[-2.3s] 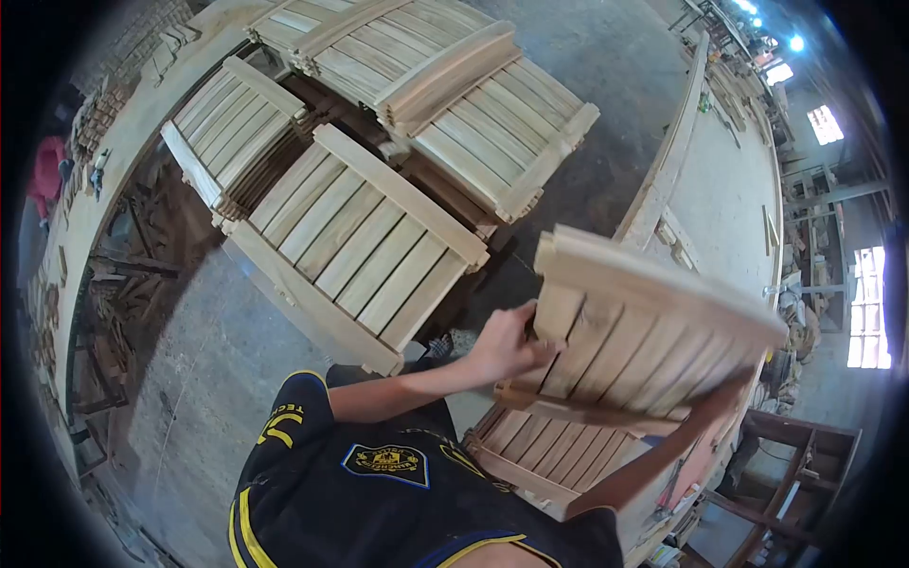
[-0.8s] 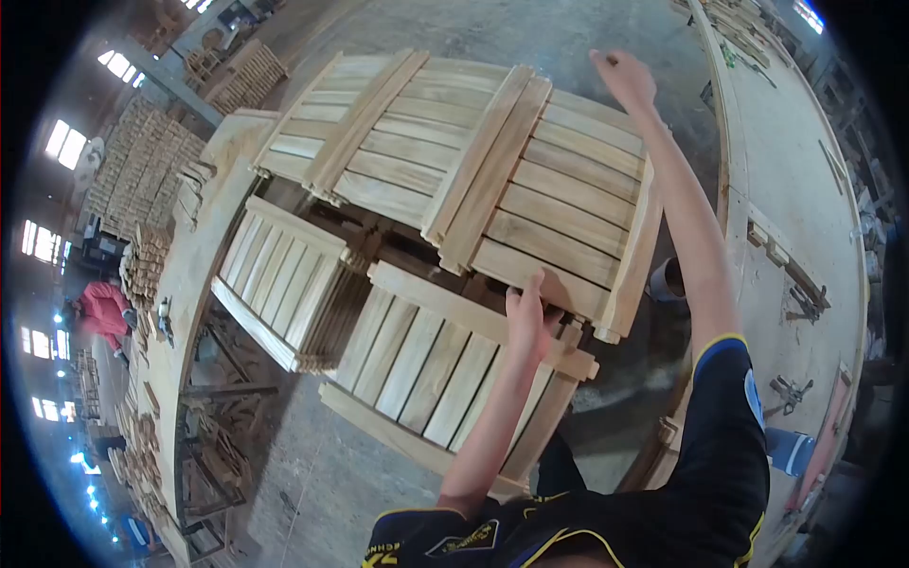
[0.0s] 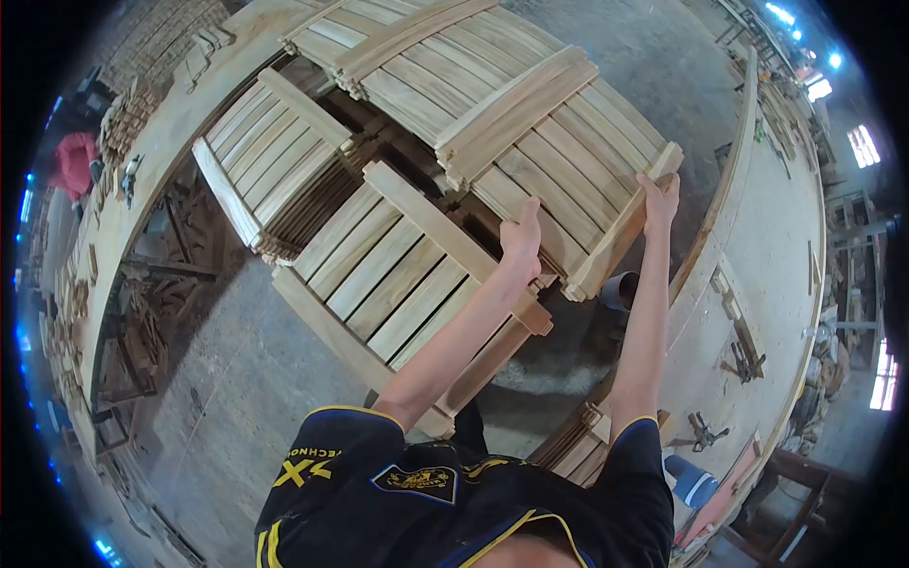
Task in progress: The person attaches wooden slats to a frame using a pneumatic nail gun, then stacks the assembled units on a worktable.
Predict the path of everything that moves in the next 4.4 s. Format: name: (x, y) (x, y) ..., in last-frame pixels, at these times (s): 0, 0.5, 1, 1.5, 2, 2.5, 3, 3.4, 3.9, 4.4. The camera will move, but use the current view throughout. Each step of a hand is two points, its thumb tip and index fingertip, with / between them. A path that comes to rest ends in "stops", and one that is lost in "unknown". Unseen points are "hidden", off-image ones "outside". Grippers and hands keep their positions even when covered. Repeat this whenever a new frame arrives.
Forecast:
stack of slatted wooden panels: (568, 177) (568, 171) (570, 178) (577, 165) (599, 167) stops
stack of slatted wooden panels: (585, 447) (585, 447) (585, 447) (585, 447) (585, 447) (585, 447) (594, 477) (594, 479) stops
left hand: (533, 200)/(526, 222) (538, 191)/(527, 214) (541, 187)/(520, 216) (537, 185)/(519, 199) (542, 187)/(525, 201) (533, 471)/(534, 470) (569, 414)/(567, 418) (575, 420)/(585, 431) (585, 428)/(589, 433) (593, 445)/(588, 441)
right hand: (638, 176)/(671, 170) (640, 171)/(674, 168) (641, 170)/(674, 167) (652, 180)/(650, 176) (704, 252)/(698, 245) outside (652, 516)/(650, 513) (647, 498)/(631, 490) (641, 498)/(626, 492) (651, 503)/(640, 494)

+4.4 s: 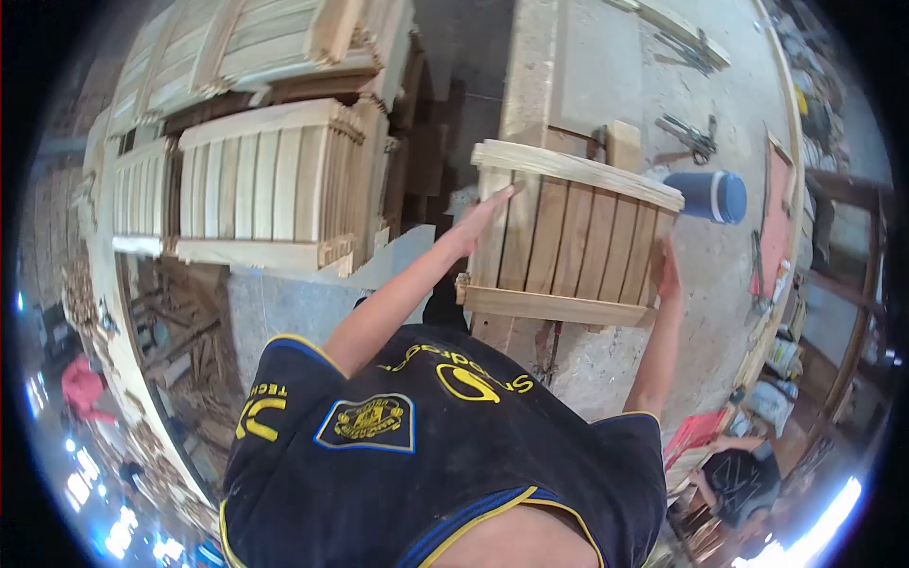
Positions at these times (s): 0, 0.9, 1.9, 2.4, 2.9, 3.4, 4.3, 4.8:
stack of slatted wooden panels: (571, 239) (618, 191) (585, 176) (583, 174) (557, 194) (288, 374) (134, 406) (105, 373)
left hand: (501, 183)/(511, 189) (497, 158)/(497, 132) (473, 182)/(467, 144) (480, 182)/(476, 149) (432, 209)/(429, 169) (227, 407)/(215, 355) (148, 432)/(146, 419) (127, 419)/(129, 411)
right hand: (672, 237)/(655, 233) (707, 214)/(706, 187) (674, 225)/(683, 197) (668, 221)/(675, 196) (675, 235)/(670, 207) (444, 346)/(447, 308) (131, 340)/(137, 326) (97, 341)/(103, 324)

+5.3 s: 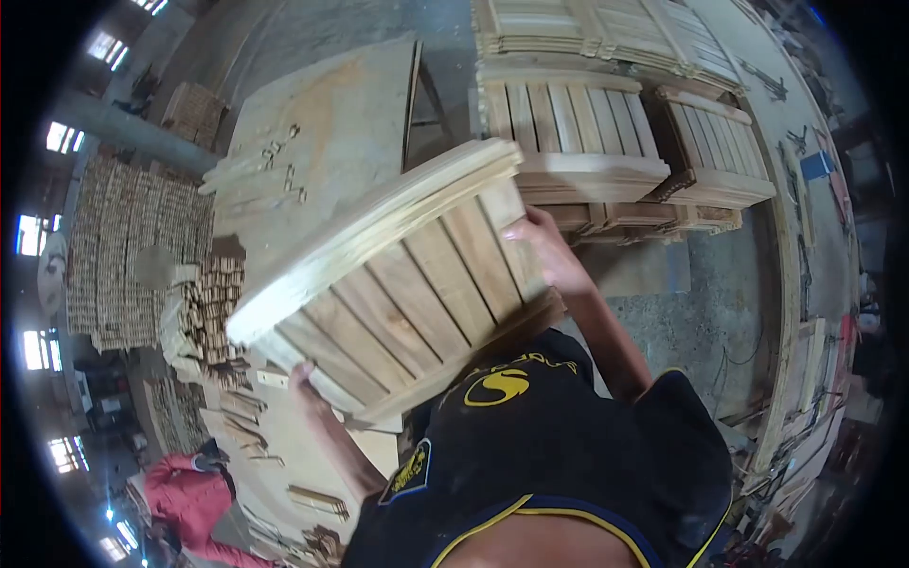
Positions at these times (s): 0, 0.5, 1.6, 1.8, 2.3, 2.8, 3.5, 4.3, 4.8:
stack of slatted wooden panels: (405, 291) (513, 113) (522, 18) (518, 18) (517, 5) outside outside (495, 20) (500, 16)
left hand: (306, 367)/(307, 351) (409, 59)/(427, 65) outside outside outside outside outside outside outside
right hand: (511, 233)/(491, 209) (636, 172)/(636, 156) (598, 89)/(605, 105) (588, 78)/(596, 97) (580, 85)/(582, 89) (549, 49)/(553, 60) (570, 68)/(579, 87) (427, 105)/(462, 111) (428, 95)/(456, 112)

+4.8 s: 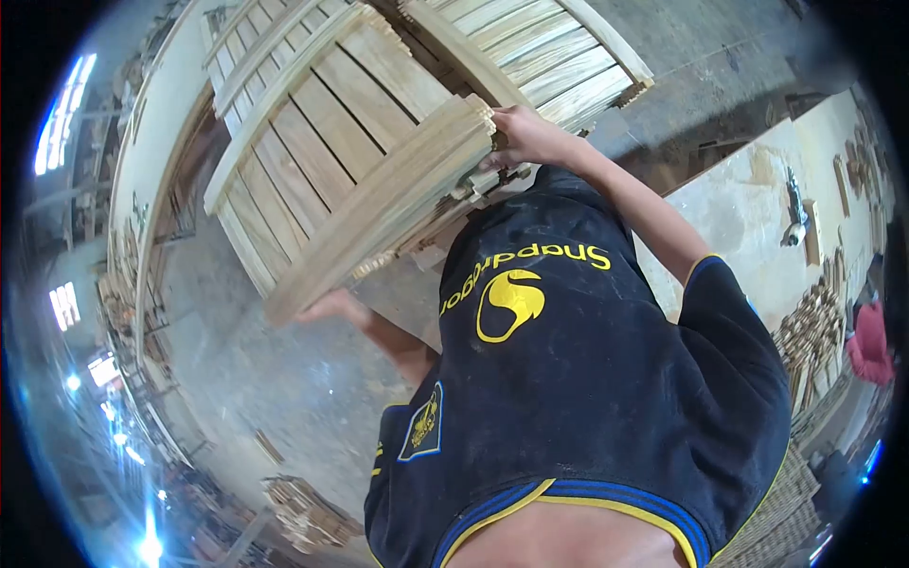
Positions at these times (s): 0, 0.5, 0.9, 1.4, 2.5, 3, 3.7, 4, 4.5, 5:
right hand: (485, 168)/(492, 131) (482, 165)/(502, 132) (489, 161)/(492, 129) (499, 166)/(506, 153) (489, 162)/(501, 155) (487, 165)/(502, 157) (483, 164)/(497, 158) (483, 163)/(492, 154) (486, 163)/(498, 156) (491, 164)/(502, 157)

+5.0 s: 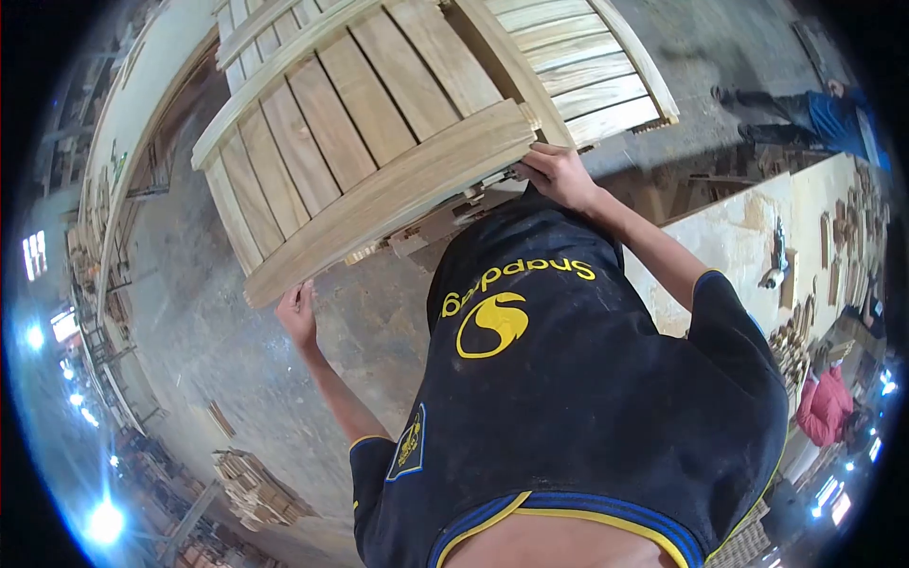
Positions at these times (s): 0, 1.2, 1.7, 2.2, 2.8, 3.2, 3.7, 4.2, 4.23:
stack of slatted wooden panels: (355, 128) (346, 125) (337, 127) (321, 159) stops
left hand: (309, 283)/(308, 283) (242, 298)/(245, 282) (236, 298)/(235, 276) (392, 306)/(376, 287) (725, 25)/(717, 22) (750, 62)/(739, 61) outside (510, 0)/(478, 8) (502, 5)/(470, 14)
right hand: (519, 171)/(531, 166) (531, 162)/(520, 106) (542, 164)/(529, 115) (646, 67)/(622, 43) (688, 79)/(687, 80) (697, 136)/(695, 141) (722, 49)/(719, 55) (683, 43)/(683, 47) (683, 45)/(682, 49)

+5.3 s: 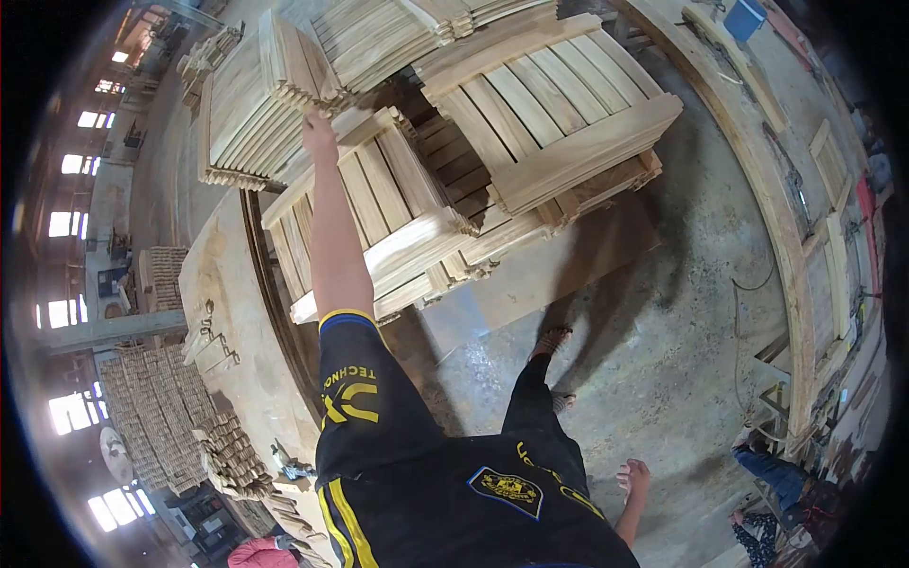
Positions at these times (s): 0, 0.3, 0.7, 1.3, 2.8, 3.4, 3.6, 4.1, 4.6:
single slatted wooden panel: (829, 163) (829, 163) (829, 163) (829, 163) (847, 187) (853, 233) (821, 274) (831, 324) (830, 310)
short wooden stick: hidden hidden hidden hidden (822, 240) (818, 244) (817, 245) (814, 248) (806, 255)
left hand: (315, 109)/(313, 108) (305, 106)/(319, 110) (306, 114)/(295, 103) (384, 93)/(391, 96) (826, 266)/(819, 261) (835, 219)/(829, 224) (825, 234)/(814, 233) (813, 261)/(811, 248) (805, 259)/(802, 254)
right hand: (629, 462)/(628, 461) (628, 446)/(628, 443) (632, 431)/(638, 425) (636, 439)/(632, 442) (834, 214)/(835, 224) (852, 258)/(849, 258) (829, 325)/(827, 321) (809, 353)/(807, 358) (806, 351)/(806, 356)

